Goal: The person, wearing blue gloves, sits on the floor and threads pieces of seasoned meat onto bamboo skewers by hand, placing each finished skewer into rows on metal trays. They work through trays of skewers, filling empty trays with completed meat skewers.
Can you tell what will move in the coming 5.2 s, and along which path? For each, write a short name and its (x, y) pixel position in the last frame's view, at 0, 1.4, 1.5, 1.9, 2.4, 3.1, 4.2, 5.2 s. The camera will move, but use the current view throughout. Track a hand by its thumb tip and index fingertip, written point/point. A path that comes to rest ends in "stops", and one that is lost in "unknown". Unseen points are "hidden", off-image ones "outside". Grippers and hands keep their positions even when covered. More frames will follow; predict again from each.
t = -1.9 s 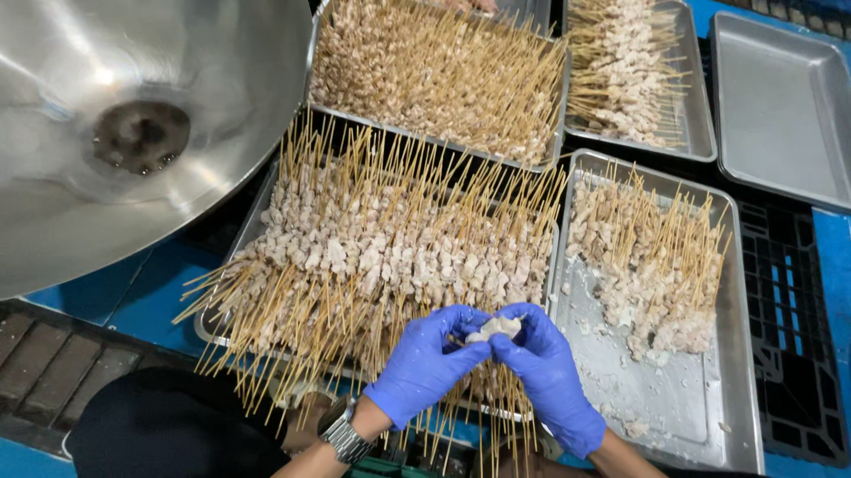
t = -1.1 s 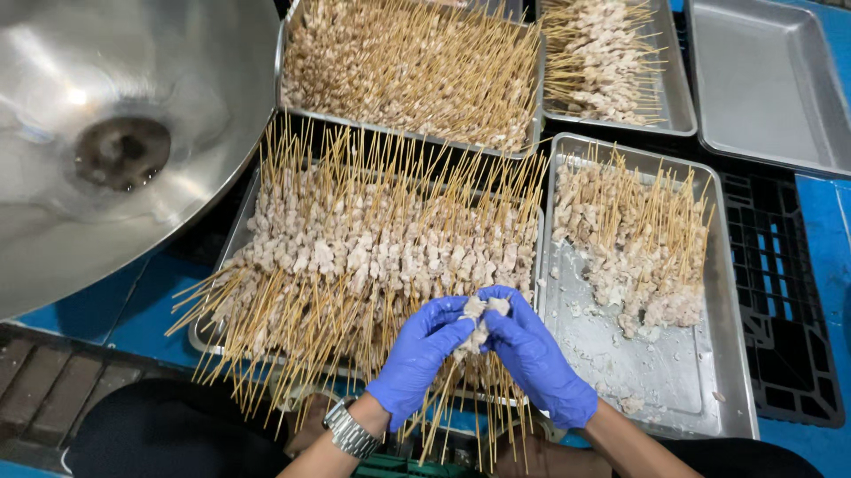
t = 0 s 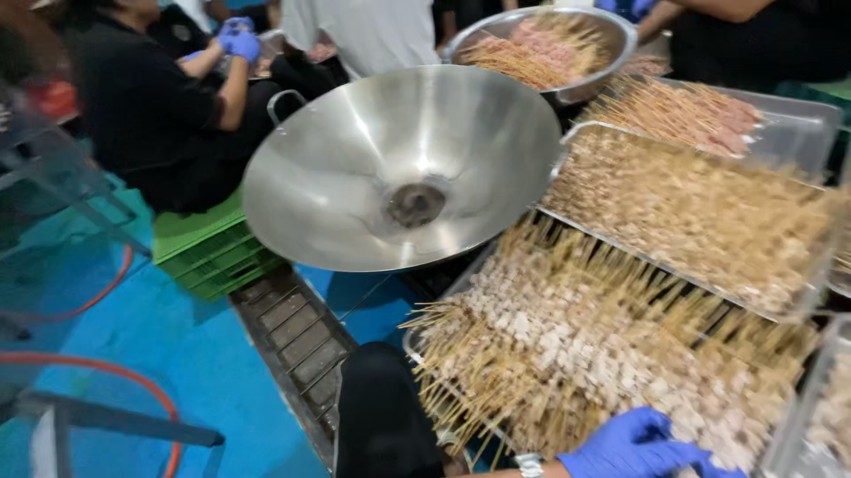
small bunch of pale meat skewers: hidden (683, 433) (681, 440) (687, 453) hidden hidden hidden hidden
pale meat skewer: hidden hidden hidden hidden hidden outside outside (614, 390)
left hand: (688, 444)/(672, 443) (705, 403)/(686, 402) (701, 420)/(677, 405) (682, 429)/(680, 401) (724, 459)/(713, 437) (593, 345)/(597, 325) (475, 290)/(480, 289) (605, 370)/(608, 358)
right hand: (685, 418)/(681, 409) (715, 454)/(711, 441) (722, 462)/(711, 451) (716, 467)/(705, 453) outside outside outside (636, 410)/(633, 387)

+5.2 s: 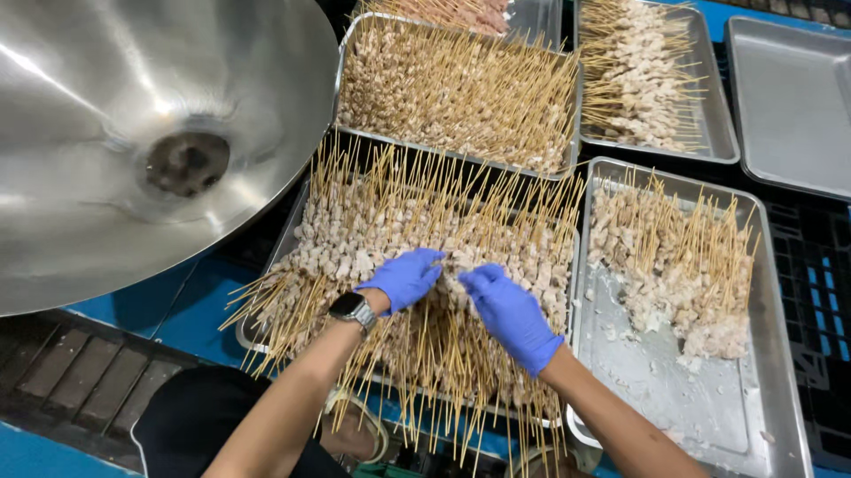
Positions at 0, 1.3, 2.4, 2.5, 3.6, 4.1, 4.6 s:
bunch of pale meat skewers: hidden (629, 312) (488, 269) (467, 256) (507, 288) (498, 281) (507, 282)
left hand: (438, 269)/(438, 255) (447, 283)/(442, 254) (468, 245)/(501, 241) (462, 242)/(478, 229) (503, 297)/(509, 272) (494, 291)/(495, 274) (500, 292)/(500, 268)
right hand: (470, 294)/(462, 276) (621, 260)/(639, 259) (506, 324)/(502, 300) (496, 337)/(471, 314) (512, 296)/(510, 282) (506, 289)/(502, 271) (505, 292)/(503, 272)

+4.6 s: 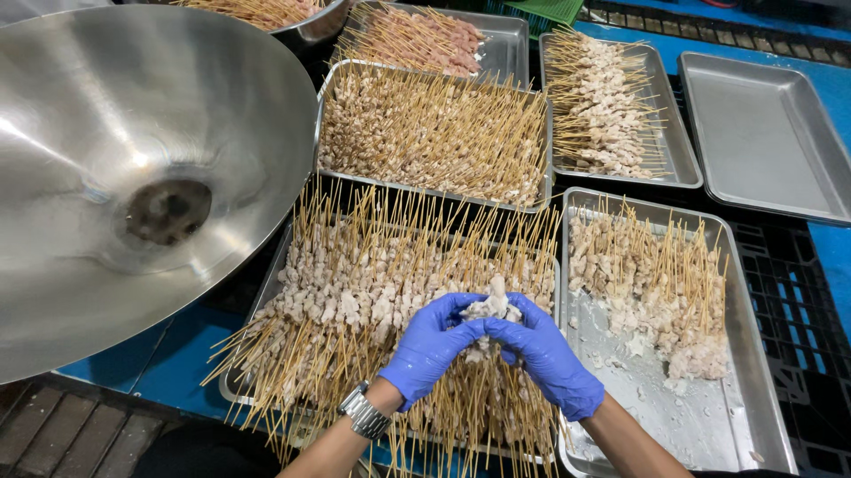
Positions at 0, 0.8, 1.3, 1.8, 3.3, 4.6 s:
bunch of pale meat skewers: (491, 313) (487, 317) (488, 320) (493, 321) (541, 296) (433, 302)
left hand: (483, 325)/(483, 300) (476, 323)/(480, 305) (472, 316)/(480, 298) (478, 320)/(483, 312) (373, 239)/(383, 219) (420, 292)/(411, 283)
right hand: (489, 323)/(487, 302) (491, 332)/(489, 301) (503, 314)/(493, 296) (511, 302)/(503, 297) (532, 279)/(516, 266) (441, 302)/(445, 294)

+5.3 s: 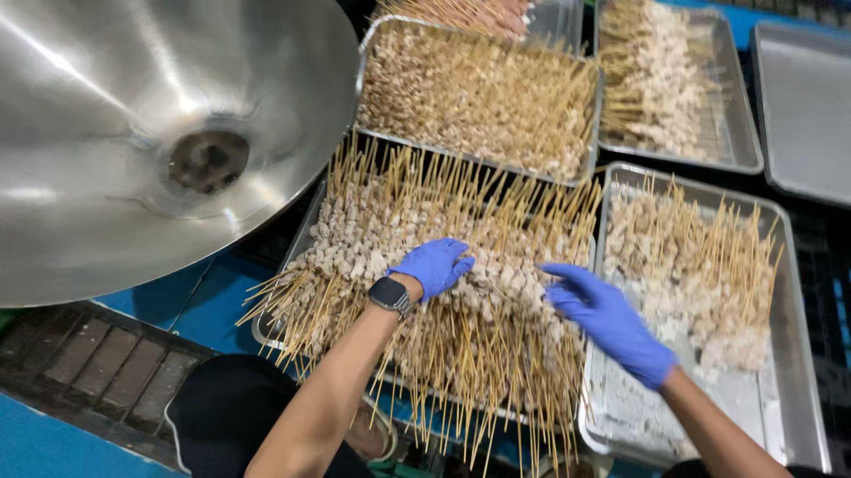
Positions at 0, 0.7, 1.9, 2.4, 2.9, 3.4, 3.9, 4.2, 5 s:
wide clump of pale meat skewers: (734, 344) (734, 344) (710, 351) (720, 347) (721, 346) (689, 287) (471, 236) (522, 271) (528, 277)
left hand: (469, 260)/(464, 250) (478, 279)/(478, 260) (462, 284)/(464, 249) (460, 277)/(459, 243) (465, 266)/(465, 231) (527, 259)/(550, 272) (470, 244)/(479, 240) (516, 289)/(512, 269) (520, 286)/(526, 275)
right hand: (549, 302)/(545, 276) (561, 270)/(556, 258) (713, 286)/(735, 292) (728, 281)/(736, 278) (758, 299)/(751, 301) (705, 267)/(705, 243) (540, 306)/(527, 279) (532, 288)/(526, 268) (531, 291)/(536, 276)

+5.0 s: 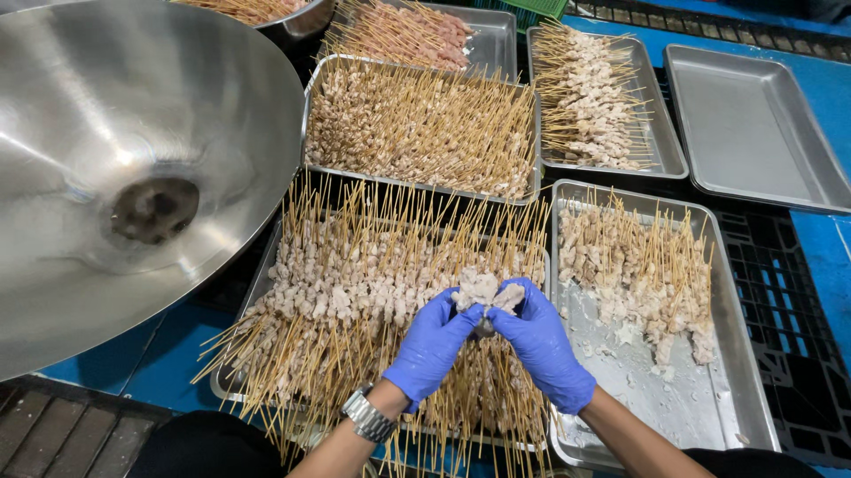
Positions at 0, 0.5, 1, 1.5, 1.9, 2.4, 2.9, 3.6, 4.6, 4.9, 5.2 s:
wide clump of pale meat skewers: (485, 297) (477, 293) (480, 293) (484, 291) (506, 287) (506, 279) (498, 272) (537, 256) (486, 294) stops
left hand: (479, 307)/(484, 295) (472, 305)/(479, 295) (477, 304)/(481, 298) (477, 309)/(470, 298) (495, 310)/(479, 297) (491, 295)/(478, 309) (461, 265)/(465, 271) (449, 266)/(460, 264) (482, 314)/(481, 298) (483, 317)/(483, 300) (491, 322)/(486, 304)
right hand: (489, 310)/(493, 295) (498, 307)/(493, 294) (501, 287)/(495, 290) (503, 289)/(498, 289) (507, 300)/(508, 300) (521, 307)/(513, 278) (510, 267)/(509, 244) (521, 250)/(519, 242) (486, 305)/(485, 281) (487, 305)/(485, 293) (500, 287)/(491, 293)

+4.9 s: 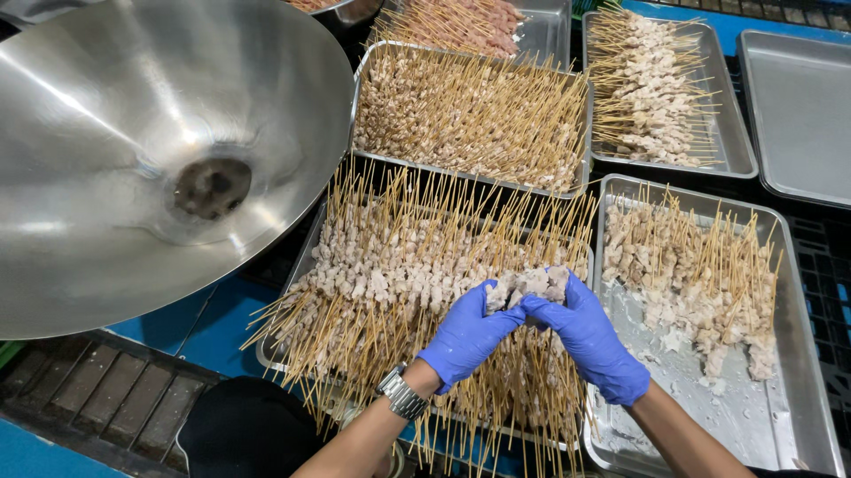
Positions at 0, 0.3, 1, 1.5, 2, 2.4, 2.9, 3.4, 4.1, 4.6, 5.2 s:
wide clump of pale meat skewers: (529, 288) (532, 293) (535, 286) (516, 286) (432, 255) (450, 277) (480, 280) (473, 283) hidden hidden hidden
left hand: (524, 312)/(525, 295) (532, 318)/(527, 299) (528, 303)/(522, 291) (531, 299)/(533, 295) (434, 249)/(419, 256) (422, 250)/(401, 250) (469, 289)/(464, 284) (476, 267)/(466, 262) (461, 287)/(454, 249) (438, 302)/(439, 263) (435, 297)/(433, 258)
right hand: (529, 300)/(527, 288) (544, 283)/(533, 288) (547, 281)/(547, 270) (581, 261)/(572, 263) (517, 259)/(521, 243) (470, 266)/(495, 262) (485, 291)/(504, 291) (462, 301)/(469, 307) (722, 298)/(747, 294) (710, 285)/(711, 291) (730, 289)/(726, 295)

